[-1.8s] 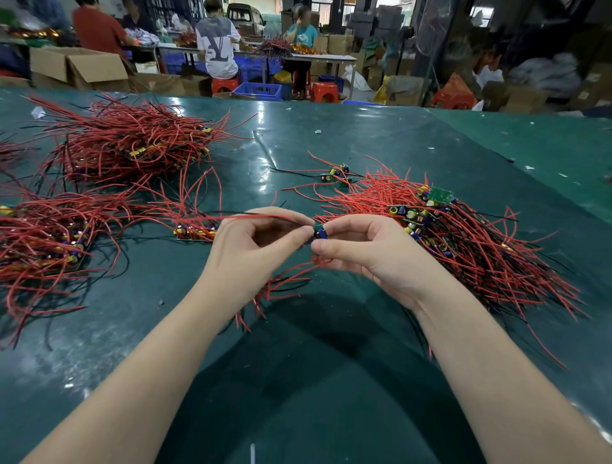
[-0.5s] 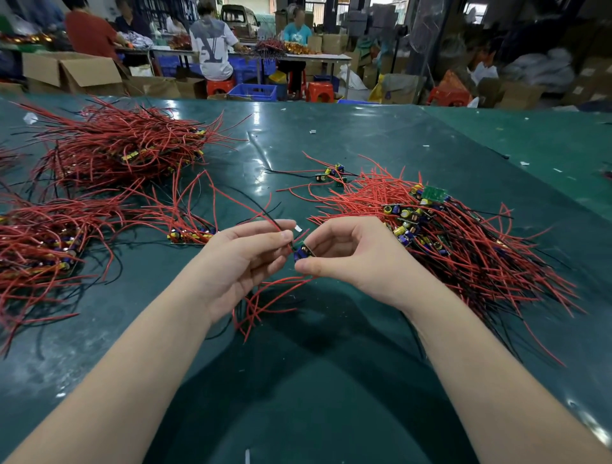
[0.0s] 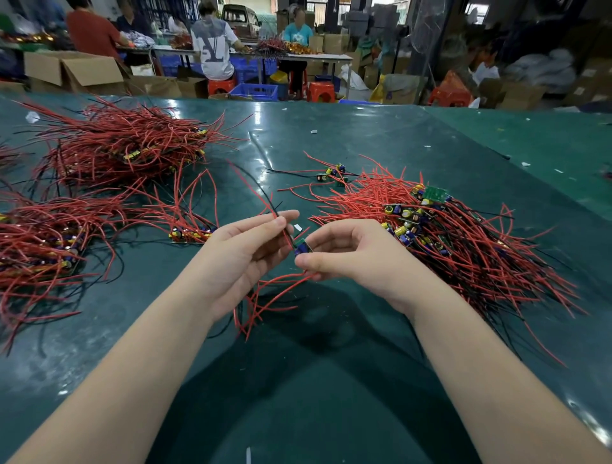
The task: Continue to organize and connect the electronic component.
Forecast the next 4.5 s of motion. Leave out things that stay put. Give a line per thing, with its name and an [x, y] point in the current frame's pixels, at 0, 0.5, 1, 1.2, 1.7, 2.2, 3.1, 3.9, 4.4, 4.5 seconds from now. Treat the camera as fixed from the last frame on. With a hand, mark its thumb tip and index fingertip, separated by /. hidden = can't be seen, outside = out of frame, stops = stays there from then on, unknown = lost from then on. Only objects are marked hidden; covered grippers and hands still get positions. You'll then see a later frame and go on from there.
small circuit board with red and black wires: [302, 249] [301, 255] [301, 264] [298, 271] [296, 274] [295, 279] [297, 279] [311, 265] [313, 285] [312, 286]
left hand: [284, 223]/[301, 216] [275, 218]/[285, 208] [268, 211]/[282, 206] [270, 218]/[275, 204] [254, 209]/[262, 208] [259, 215]/[261, 205] [242, 203]/[244, 204] [225, 193]/[228, 197] [235, 201]/[239, 207] [238, 206]/[241, 210]
right hand: [296, 266]/[304, 252] [295, 271]/[301, 259] [296, 280]/[299, 269] [296, 289]/[296, 276] [294, 293]/[294, 278] [294, 301]/[293, 279] [297, 304]/[293, 279] [308, 285]/[308, 273] [314, 304]/[313, 288] [314, 304]/[313, 288]

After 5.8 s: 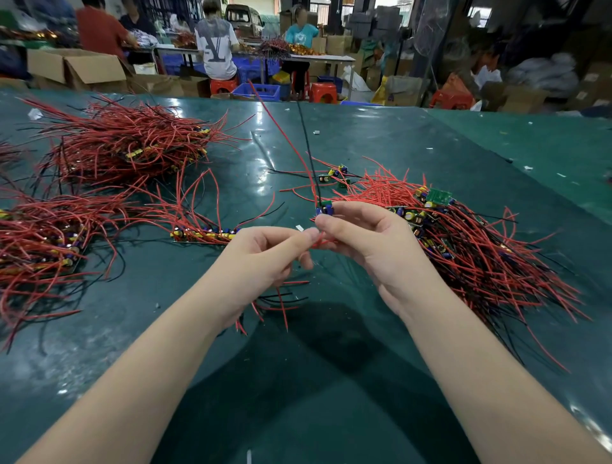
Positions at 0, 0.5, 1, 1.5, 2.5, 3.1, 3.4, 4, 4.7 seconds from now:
small circuit board with red and black wires: [325, 210] [333, 219] [329, 218] [324, 222] [329, 220] [326, 229] [325, 217] [315, 220] [315, 219]
left hand: [323, 229]/[314, 267] [307, 237]/[316, 249] [317, 235]/[318, 261] [318, 241]/[310, 244] [313, 237]/[323, 244] [309, 233]/[310, 254] [307, 215]/[267, 193] [297, 215]/[303, 214] [292, 216]/[299, 202]
right hand: [318, 223]/[319, 213] [322, 230]/[328, 217] [326, 219]/[331, 212] [320, 223]/[328, 219] [331, 233]/[334, 220] [330, 238]/[326, 226] [322, 231]/[324, 212] [306, 232]/[314, 217] [319, 221]/[312, 219]

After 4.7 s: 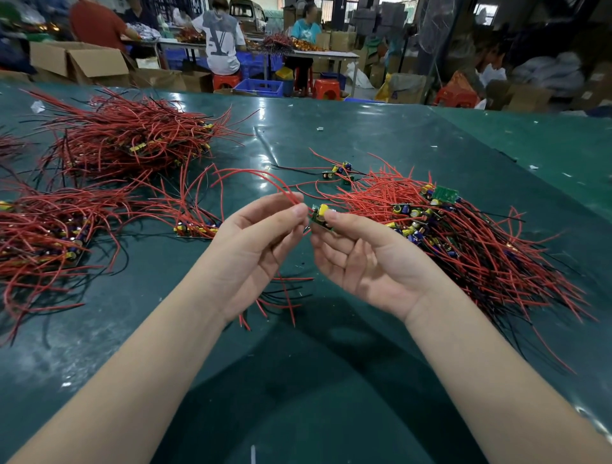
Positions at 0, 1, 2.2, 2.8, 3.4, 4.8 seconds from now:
small circuit board with red and black wires: [320, 215] [312, 217] [313, 224] [317, 219] [312, 221] [308, 231]
left hand: [298, 212]/[304, 198] [293, 208]/[288, 196] [293, 205]/[304, 199] [288, 206]/[289, 198] [285, 204]/[282, 195] [267, 196]/[291, 188]
right hand: [324, 217]/[318, 215] [316, 227]/[311, 215] [312, 236]/[313, 222] [321, 226]/[315, 219] [317, 228]/[314, 222] [300, 241]/[310, 227]

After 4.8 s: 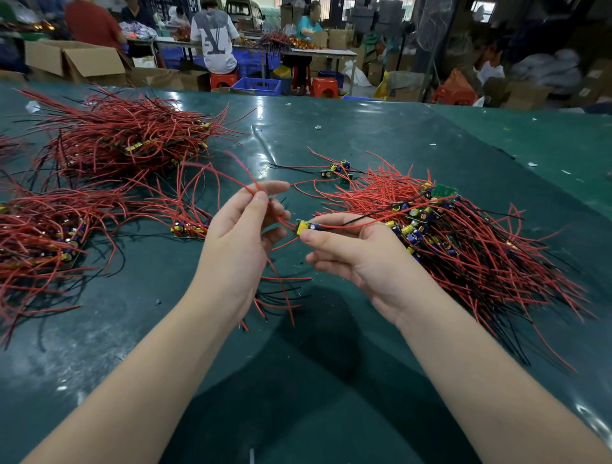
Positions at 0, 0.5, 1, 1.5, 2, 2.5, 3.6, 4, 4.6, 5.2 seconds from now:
small circuit board with red and black wires: [306, 228] [321, 210] [317, 212] [317, 216] [323, 214] [323, 215] [319, 218] [314, 218] [317, 215] [317, 211]
left hand: [264, 193]/[289, 185] [262, 180]/[282, 191] [255, 188]/[267, 178] [245, 188]/[266, 186] [237, 188]/[254, 180] [223, 184]/[240, 171] [290, 209]/[273, 220] [290, 204]/[295, 205] [275, 188]/[296, 195] [252, 183]/[266, 178]
right hand: [298, 238]/[309, 224] [323, 217]/[321, 207] [319, 219]/[319, 210] [311, 222]/[321, 215] [317, 220]/[325, 211] [317, 222]/[327, 211] [310, 229]/[317, 215] [309, 227]/[308, 215] [311, 222]/[314, 217] [307, 222]/[316, 207]

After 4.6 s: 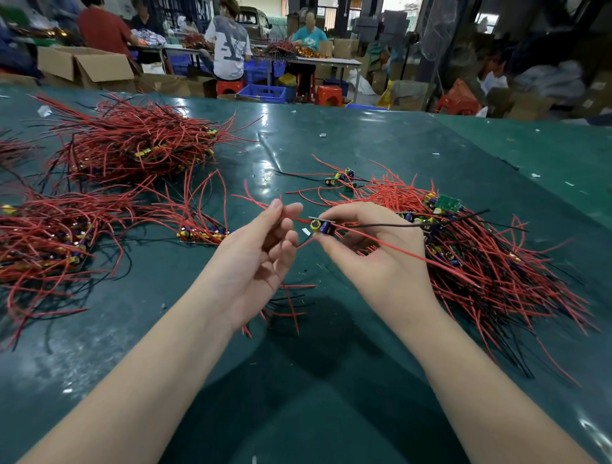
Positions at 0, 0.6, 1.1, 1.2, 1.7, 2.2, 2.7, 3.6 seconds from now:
small circuit board with red and black wires: [322, 227] [323, 223] [351, 203] [379, 189] [448, 181] [454, 182] [436, 187] hidden
left hand: [281, 199]/[302, 207] [259, 193]/[272, 189] [246, 190]/[253, 185] [245, 193]/[256, 190] [247, 197]/[267, 200] [245, 197]/[267, 205] [237, 196]/[260, 202] [257, 223]/[273, 222]
right hand: [316, 234]/[319, 229] [312, 233]/[321, 219] [346, 208]/[349, 200] [377, 191]/[379, 190] [432, 189]/[429, 188] [448, 191]/[438, 192] [459, 176]/[440, 164] [419, 204]/[402, 190]

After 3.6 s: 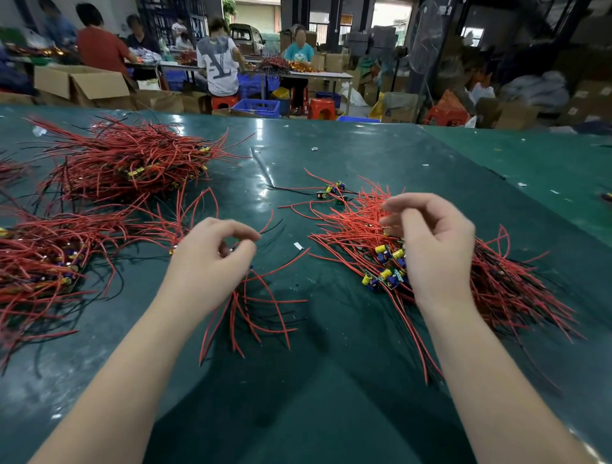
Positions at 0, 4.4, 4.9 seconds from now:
small circuit board with red and black wires: hidden [321, 261] [340, 235]
small circuit board with red and black wires: hidden [308, 260] [284, 244]
right hand: [405, 218]/[387, 205] [324, 262]/[315, 257] [344, 233]/[340, 233]

